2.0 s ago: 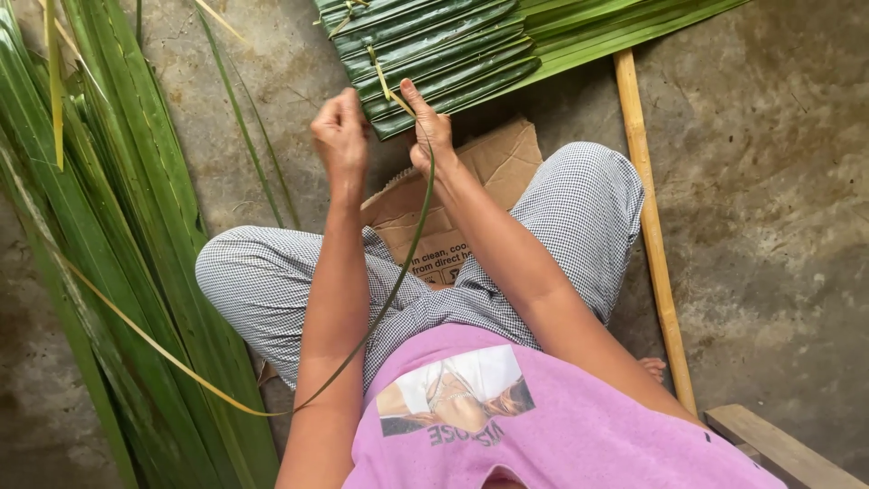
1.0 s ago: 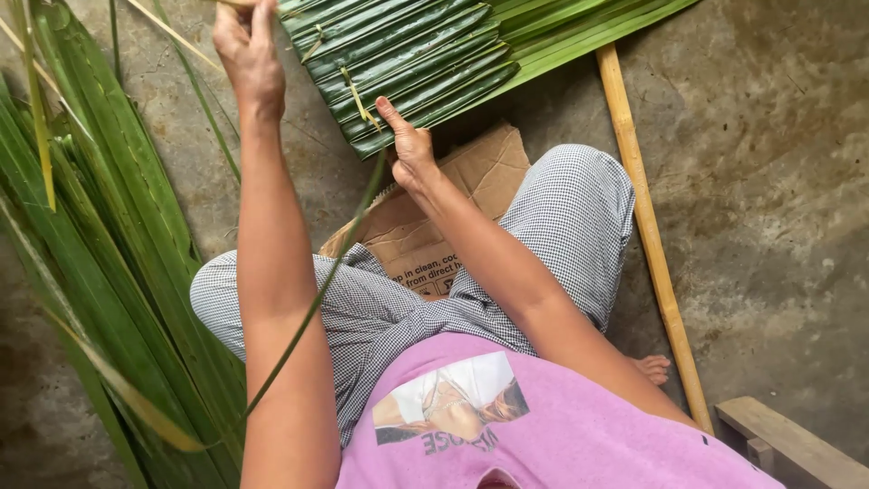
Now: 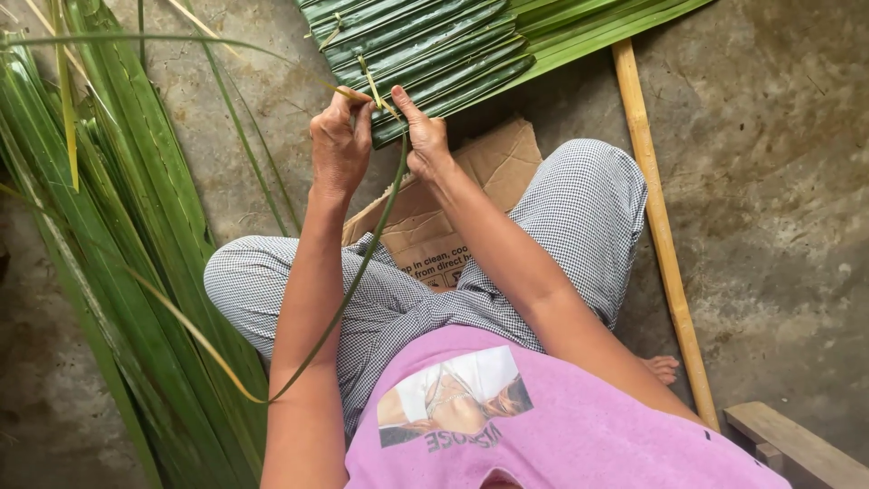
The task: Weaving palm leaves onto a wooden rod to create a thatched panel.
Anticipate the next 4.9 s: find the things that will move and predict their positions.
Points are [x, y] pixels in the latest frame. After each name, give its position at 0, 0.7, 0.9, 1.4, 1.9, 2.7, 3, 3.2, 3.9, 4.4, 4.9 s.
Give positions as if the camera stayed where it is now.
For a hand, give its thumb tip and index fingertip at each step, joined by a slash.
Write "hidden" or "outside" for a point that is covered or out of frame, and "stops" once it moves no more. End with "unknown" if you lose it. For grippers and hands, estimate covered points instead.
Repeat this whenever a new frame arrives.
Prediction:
thatched palm leaf panel: [475, 46] [476, 45] [477, 45] [478, 47] [476, 46] [468, 32] [468, 31] [456, 36] [462, 61] [473, 54] [473, 50]
long thin stitching strip: [265, 401] [264, 401] [262, 398] [259, 400] [260, 400] [280, 397] [280, 429] [287, 434] [241, 452] [402, 186] hidden
left hand: [368, 109]/[368, 104] [368, 109]/[368, 104] [371, 110]/[369, 104] [378, 111]/[374, 107] [377, 112]/[372, 109] [388, 130]/[398, 140] [401, 183]/[380, 147] [383, 183]/[386, 147] [464, 258]/[469, 246] [617, 339]/[617, 344] unknown
right hand: [398, 92]/[394, 110] [397, 91]/[394, 111] [398, 90]/[395, 115] [396, 91]/[395, 114] [392, 91]/[392, 106] [390, 65]/[388, 102] [389, 62]/[409, 111] [380, 73]/[384, 117] [387, 114]/[380, 123] [402, 109]/[393, 111] [409, 107]/[396, 113]

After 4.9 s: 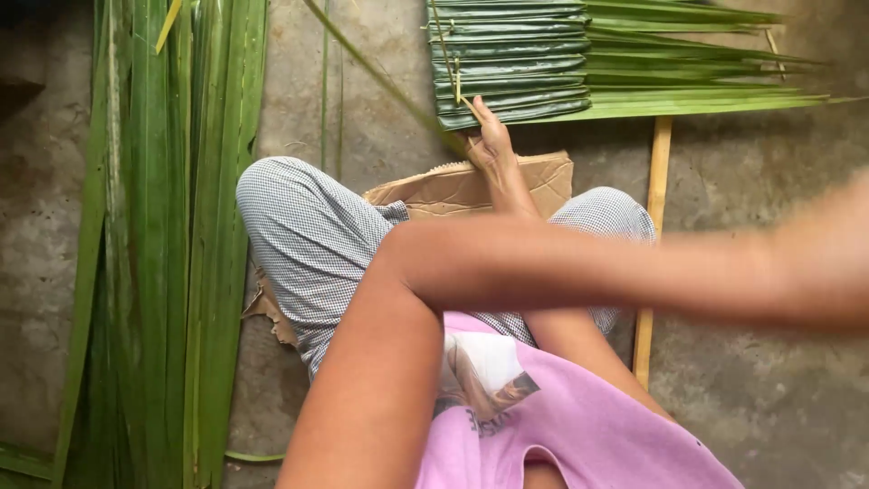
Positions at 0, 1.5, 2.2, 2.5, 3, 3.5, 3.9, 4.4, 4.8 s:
thatched palm leaf panel: [557, 57] [561, 44] [561, 51] [560, 51] [555, 48] [556, 49] [551, 43] [557, 10] [549, 13]
long thin stitching strip: hidden [463, 112] [427, 113] [409, 113] [375, 114] [526, 124] [481, 192] [503, 230] [498, 207]
right hand: [479, 95]/[464, 96] [479, 78]/[462, 83] [488, 78]/[468, 78] [485, 82]/[466, 80] [482, 83]/[466, 85] [483, 95]/[476, 84] [476, 85]/[464, 81] [484, 87]/[467, 88] [479, 85]/[461, 88]

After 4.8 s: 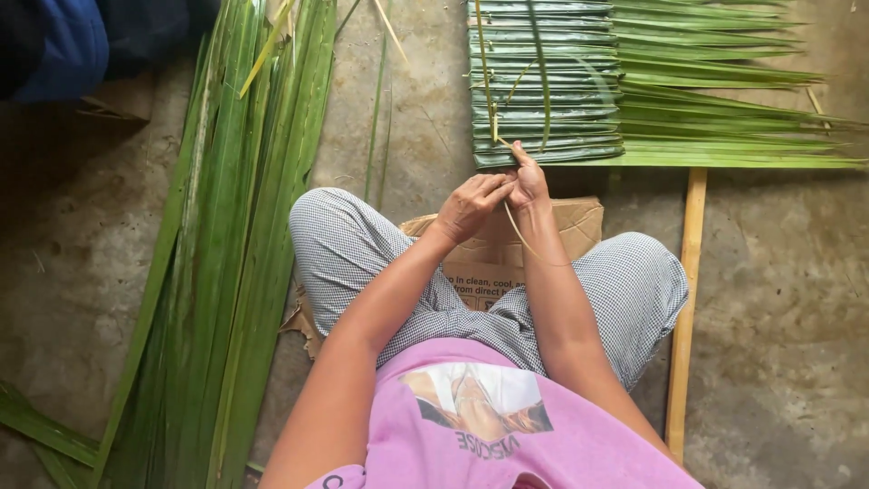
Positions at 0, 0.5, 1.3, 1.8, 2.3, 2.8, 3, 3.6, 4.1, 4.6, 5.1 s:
long thin stitching strip: [525, 244] [572, 185] [538, 231] [599, 305] [520, 214] [511, 239] [510, 242] [416, 283] [537, 277] [506, 144] [547, 222]
left hand: [498, 190]/[513, 182] [503, 188]/[504, 186] [526, 255]/[548, 236] [485, 193]/[507, 178] [501, 187]/[507, 182] [531, 278]/[530, 281] [531, 278]/[534, 281] [499, 269]/[513, 216] [510, 201]/[513, 190] [506, 158]/[511, 164] [525, 244]/[532, 253]
right hand: [520, 138]/[503, 138] [521, 141]/[508, 140] [517, 140]/[504, 141] [513, 138]/[503, 136] [512, 143]/[498, 143] [517, 139]/[502, 138] [516, 140]/[504, 140] [498, 146]/[499, 145] [510, 144]/[501, 151] [520, 142]/[503, 153] [520, 140]/[508, 138]

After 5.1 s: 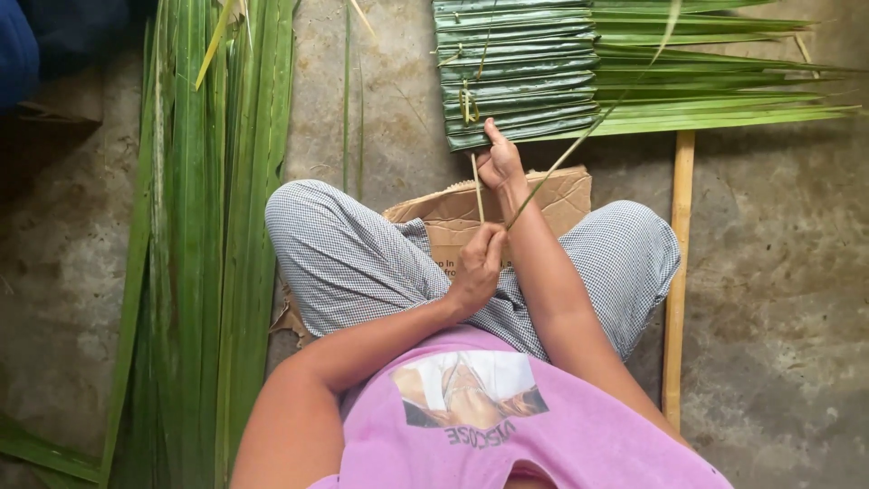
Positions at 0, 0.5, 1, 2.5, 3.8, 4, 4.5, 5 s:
long thin stitching strip: [523, 206] [531, 224] [565, 270] [534, 212] [608, 267] stops
left hand: [503, 231]/[510, 240] [508, 257]/[516, 266] [449, 194]/[466, 178] [518, 237]/[529, 243] [469, 112]/[441, 109] [471, 113]/[444, 111] [470, 116]/[448, 104] [464, 119]/[443, 103]
right hand: [493, 118]/[481, 117] [475, 126]/[477, 123] [478, 120]/[479, 123] [489, 117]/[481, 119] [471, 125]/[476, 127] [470, 128]/[475, 130] stops

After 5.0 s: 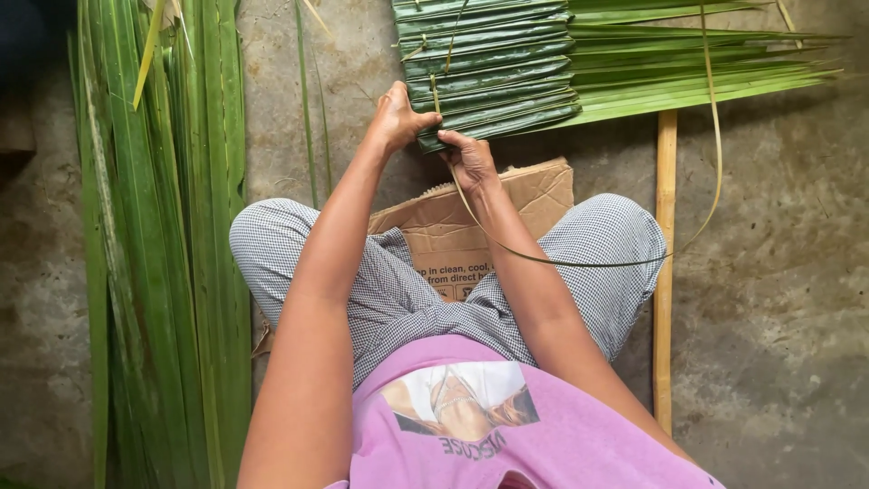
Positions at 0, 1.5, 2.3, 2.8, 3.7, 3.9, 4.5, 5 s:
long thin stitching strip: [597, 266] [600, 271] [602, 275] [596, 289] [593, 297] [595, 299] [572, 173] [531, 141]
left hand: [437, 118]/[413, 101] [436, 121]/[419, 104] [438, 110]/[415, 103] [442, 108]/[419, 105] [478, 237]/[502, 215] [497, 252]/[506, 242] [497, 219]/[503, 212] [480, 208]/[491, 208]
right hand: [445, 134]/[445, 126] [444, 132]/[443, 130] [438, 130]/[439, 128] [452, 127]/[447, 123] [440, 119]/[450, 124] [443, 116]/[451, 121] [469, 110]/[461, 119] [454, 106]/[455, 118]

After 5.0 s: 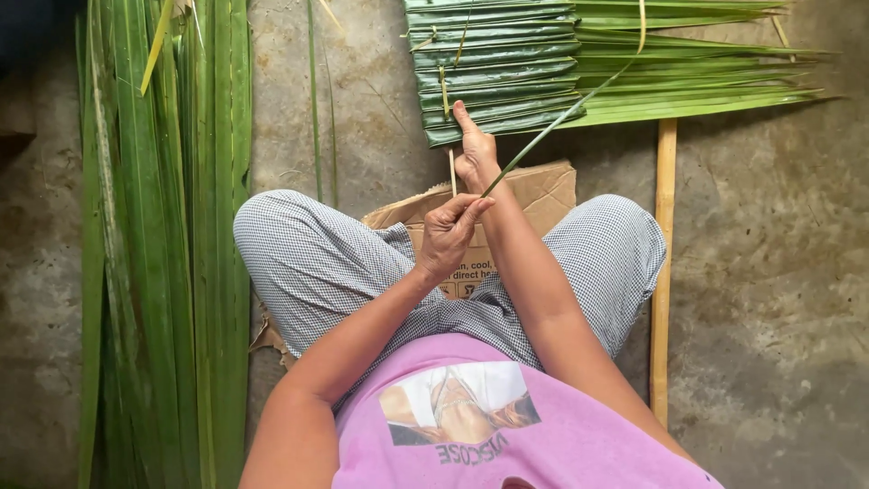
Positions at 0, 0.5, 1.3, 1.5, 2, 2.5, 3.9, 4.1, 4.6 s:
long thin stitching strip: [536, 140] [530, 141] [578, 222] [591, 219] [591, 223] [491, 215] [549, 205] [552, 208] [564, 187]
left hand: [484, 204]/[495, 205] [483, 210]/[494, 214] [473, 145]/[473, 133] [456, 85]/[454, 65] [453, 26]/[452, 35] [401, 106]/[396, 105] [418, 109]/[412, 106] [391, 102]/[388, 105] [427, 117]/[422, 106]
right hand: [458, 105]/[458, 118] [457, 106]/[464, 118] [477, 125]/[471, 131] [473, 127]/[465, 128] [465, 125]/[455, 130] [462, 114]/[458, 122] [499, 103]/[457, 109] [500, 104]/[457, 109] [514, 121]/[515, 120]

